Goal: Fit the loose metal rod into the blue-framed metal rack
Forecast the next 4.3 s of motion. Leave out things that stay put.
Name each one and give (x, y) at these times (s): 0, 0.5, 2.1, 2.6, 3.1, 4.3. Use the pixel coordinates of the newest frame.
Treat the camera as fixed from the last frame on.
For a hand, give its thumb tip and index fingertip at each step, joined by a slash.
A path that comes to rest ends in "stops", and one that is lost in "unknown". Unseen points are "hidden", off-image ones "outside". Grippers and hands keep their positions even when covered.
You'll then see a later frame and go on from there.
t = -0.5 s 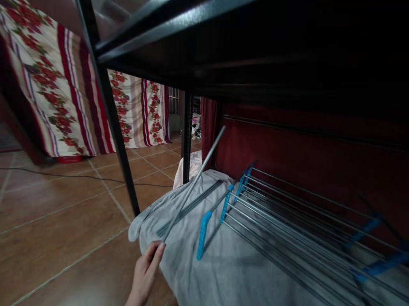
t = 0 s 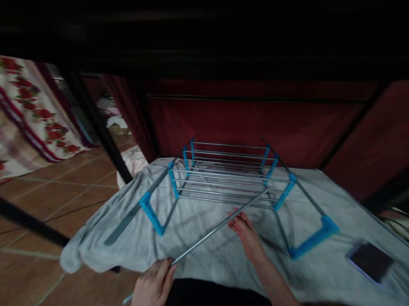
silver metal rod: (214, 229) (230, 236) (229, 226) (223, 226) (228, 225) (231, 224)
left hand: (175, 268)/(175, 264) (178, 261)/(181, 256) (201, 229)/(207, 225) (205, 230)/(208, 228) (201, 228)/(206, 225) (128, 230)/(132, 225)
right hand: (236, 216)/(235, 211) (258, 223)/(258, 228) unknown

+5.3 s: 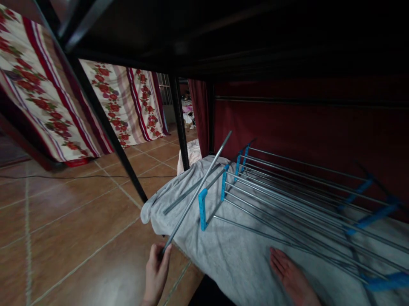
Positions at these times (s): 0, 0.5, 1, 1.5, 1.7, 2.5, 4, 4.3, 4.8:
silver metal rod: (197, 192) (249, 256) (265, 271) (276, 265) (293, 269) (289, 271) (266, 203) (335, 193) (316, 260)
left hand: (173, 246)/(168, 251) (196, 271)/(196, 267) unknown
right hand: (282, 258)/(278, 253) (290, 262)/(289, 257) (346, 297)/(342, 292) outside outside outside unknown

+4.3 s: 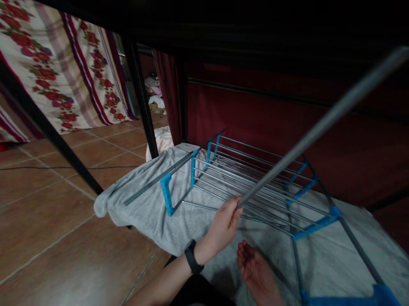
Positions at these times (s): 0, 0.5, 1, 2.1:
silver metal rod: (275, 172) (261, 226) (242, 235) (236, 240)
left hand: (243, 209)/(249, 204) (235, 226)/(245, 222) (229, 233)/(235, 231) (204, 234)/(211, 230)
right hand: (246, 249)/(245, 245) (267, 250)/(264, 244) (271, 251)/(269, 247) unknown

